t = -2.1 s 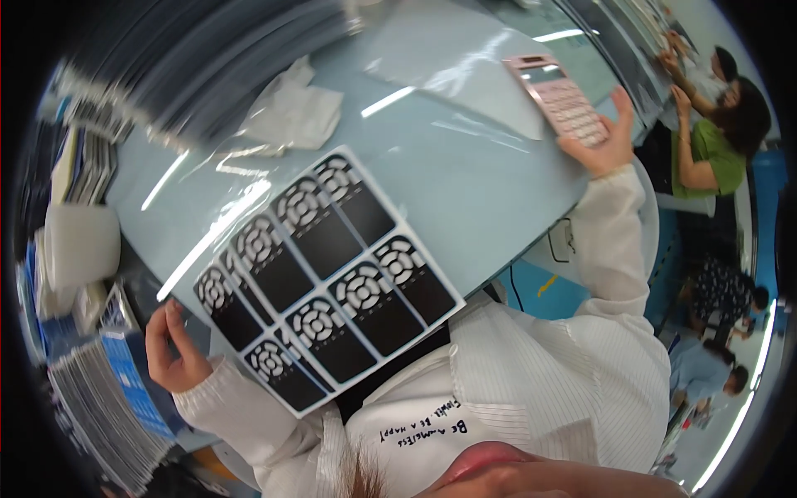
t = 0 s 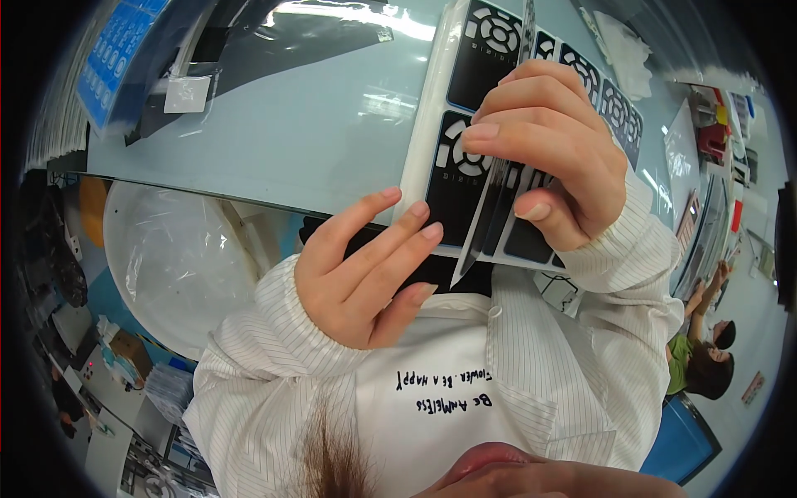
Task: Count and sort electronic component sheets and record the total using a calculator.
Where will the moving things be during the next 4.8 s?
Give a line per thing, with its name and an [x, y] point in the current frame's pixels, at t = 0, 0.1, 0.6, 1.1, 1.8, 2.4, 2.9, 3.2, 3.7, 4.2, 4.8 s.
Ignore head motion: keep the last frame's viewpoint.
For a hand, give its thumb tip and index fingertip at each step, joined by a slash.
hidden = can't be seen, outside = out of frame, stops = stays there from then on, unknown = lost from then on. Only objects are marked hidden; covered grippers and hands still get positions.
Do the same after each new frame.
left hand: [412, 275]/[426, 226] [412, 291]/[426, 233] [400, 275]/[413, 218] [414, 320]/[439, 262] [403, 285]/[411, 225] [416, 335]/[443, 269] [395, 273]/[408, 223] [401, 288]/[414, 245] [437, 337]/[456, 279] [401, 275]/[415, 220] [403, 279]/[417, 230]
right hand: [517, 228]/[470, 133] [507, 247]/[456, 132] [533, 301]/[468, 139] [529, 310]/[464, 138] [558, 314]/[485, 139] [583, 327]/[496, 146] [604, 319]/[502, 145] [605, 320]/[506, 153] [607, 323]/[517, 162] [613, 322]/[517, 170] [598, 325]/[518, 175]

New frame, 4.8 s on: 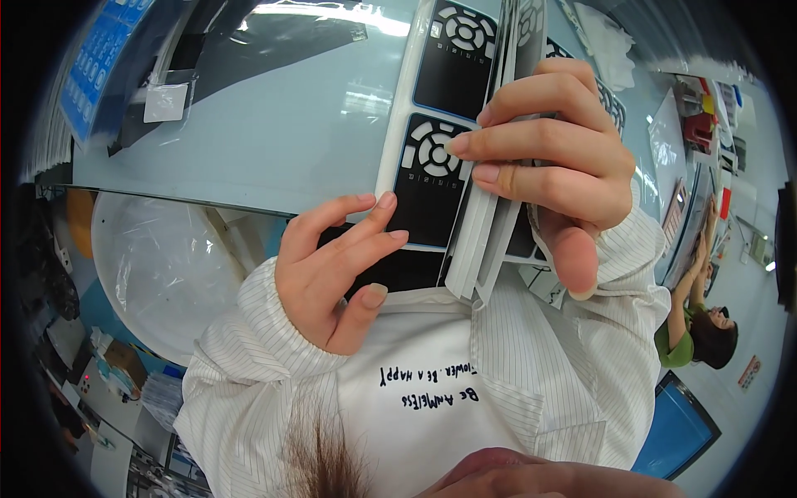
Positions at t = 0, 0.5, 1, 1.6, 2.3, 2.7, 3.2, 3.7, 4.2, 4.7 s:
stack of black keypad overlay sheets: [507, 143] [509, 142] [499, 141] [493, 140] [495, 134] [495, 131] [496, 134] [498, 138] stops
clear plastic bag with white label: [230, 71] [230, 71] [230, 71] [230, 71] [218, 77] [282, 96] [216, 77] [228, 74] stops
left hand: [383, 279]/[394, 230] [380, 285]/[382, 238] [387, 312]/[411, 266] [391, 344]/[419, 282] [186, 158]/[167, 155] [236, 179]/[241, 156] [177, 162]/[140, 149] [308, 200]/[302, 190] [397, 243]/[422, 199] [374, 225]/[392, 207]
right hand: [582, 321]/[493, 170] [577, 321]/[495, 167] [572, 323]/[491, 171] [550, 323]/[488, 168] [552, 311]/[492, 166] [559, 305]/[498, 168] [557, 306]/[496, 169] [557, 316]/[490, 168] [580, 317]/[489, 162] [593, 310]/[494, 165]

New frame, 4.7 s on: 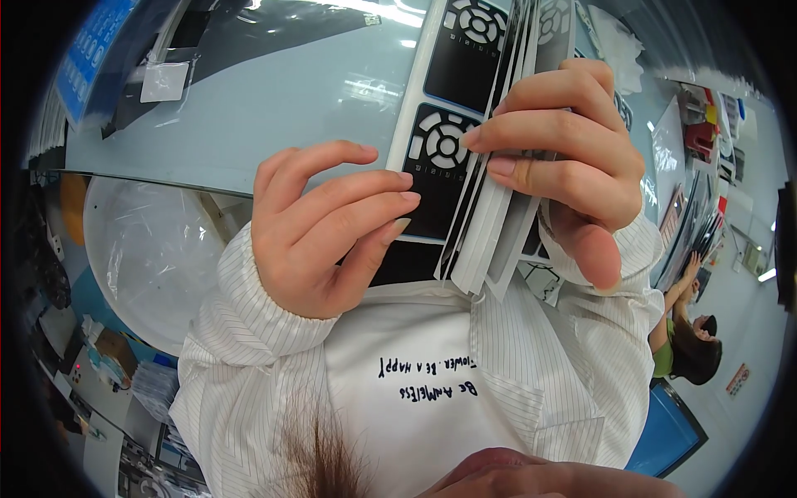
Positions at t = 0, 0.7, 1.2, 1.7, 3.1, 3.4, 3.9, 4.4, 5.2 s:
stack of black keypad overlay sheets: [517, 137] [515, 139] [493, 137] [493, 136] [521, 142] [518, 143] [518, 144] stops
left hand: [380, 216]/[401, 198] [369, 221]/[391, 203] [395, 256]/[413, 187] [400, 258]/[418, 170] [368, 243]/[393, 205] [392, 287]/[418, 248] [385, 265]/[396, 222] [385, 277]/[391, 217] [379, 264]/[385, 207]
right hand: [603, 311]/[510, 161] [608, 317]/[513, 165] [598, 322]/[487, 156] [571, 260]/[479, 140] [565, 322]/[498, 167] [542, 320]/[502, 170] [536, 322]/[506, 170] [541, 315]/[511, 171] [535, 315]/[513, 172]

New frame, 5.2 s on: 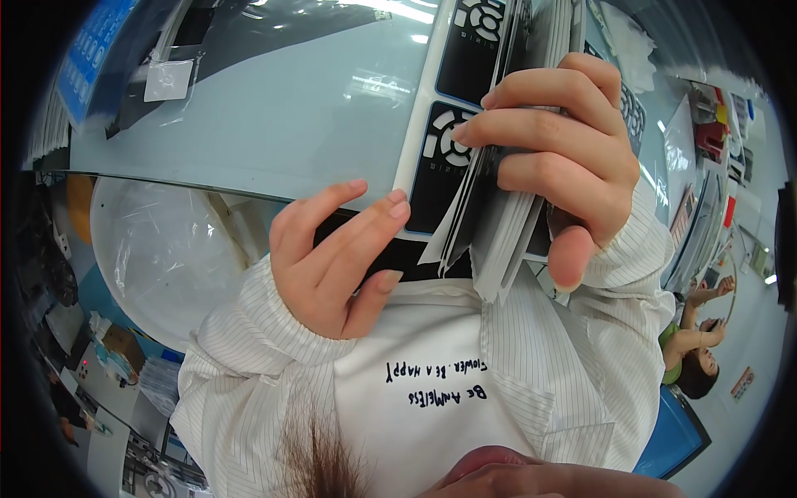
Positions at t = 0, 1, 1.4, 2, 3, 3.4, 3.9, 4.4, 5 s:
stack of black keypad overlay sheets: [529, 143] [535, 144] [546, 146] [544, 149] [538, 151] stops
left hand: [392, 266]/[398, 207] [386, 262]/[396, 209] [386, 259]/[401, 211] [381, 263]/[405, 219] [448, 287]/[453, 201] [452, 290]/[463, 203] [449, 287]/[466, 204] [449, 281]/[457, 201] [447, 281]/[455, 200]
right hand: [552, 321]/[530, 174] [546, 331]/[529, 172] [577, 336]/[538, 177] [594, 338]/[544, 179] [530, 245]/[527, 171] [561, 275]/[505, 169] [579, 290]/[508, 173] [539, 233]/[513, 174] [539, 227]/[523, 176]

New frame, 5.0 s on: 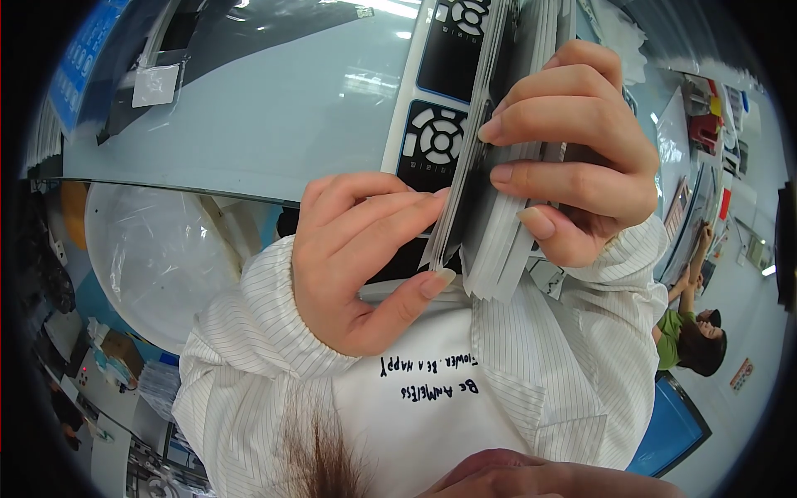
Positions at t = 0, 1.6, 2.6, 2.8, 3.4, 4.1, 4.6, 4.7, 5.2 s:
stack of black keypad overlay sheets: [518, 143] [525, 143] [534, 139] [533, 138] [531, 143] [523, 141] stops
left hand: [433, 278]/[439, 196] [434, 281]/[438, 198] [452, 294]/[457, 203] [453, 315]/[463, 217] [392, 268]/[401, 224] [370, 253]/[394, 209] [371, 254]/[397, 211] [370, 268]/[397, 223] [369, 272]/[392, 216]
right hand: [522, 222]/[505, 171] [570, 332]/[478, 162] [576, 339]/[490, 164] [544, 326]/[494, 155] [542, 330]/[497, 159] [536, 335]/[495, 158] [533, 331]/[498, 158] [533, 330]/[498, 160] [524, 326]/[500, 156]

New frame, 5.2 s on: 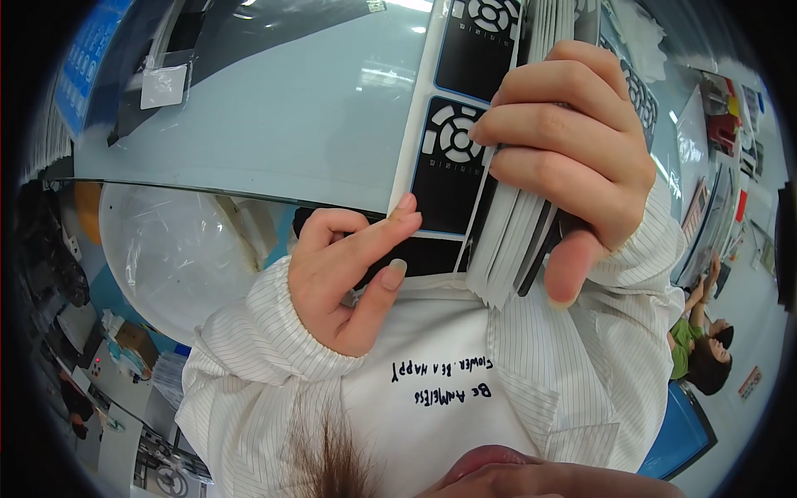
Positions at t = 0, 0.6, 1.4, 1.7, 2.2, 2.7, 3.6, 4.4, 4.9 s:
stack of black keypad overlay sheets: [544, 143] [539, 140] [583, 148] [528, 130] [521, 116] [517, 117] [594, 143] [681, 126] [669, 121]
left hand: [384, 271]/[408, 216] [403, 307]/[431, 236] outside/[493, 90] [490, 77]/[441, 68] [478, 78]/[448, 51] [469, 108]/[447, 41] [576, 84]/[543, 45] [685, 95]/[673, 81] [687, 81]/[665, 70]
right hand: [540, 335]/[520, 156] [539, 324]/[517, 156] [576, 308]/[518, 142] [707, 176]/[711, 132] [595, 193]/[603, 161] [606, 169]/[613, 139] [654, 202]/[655, 155] [703, 157]/[702, 149] [689, 152]/[694, 151]

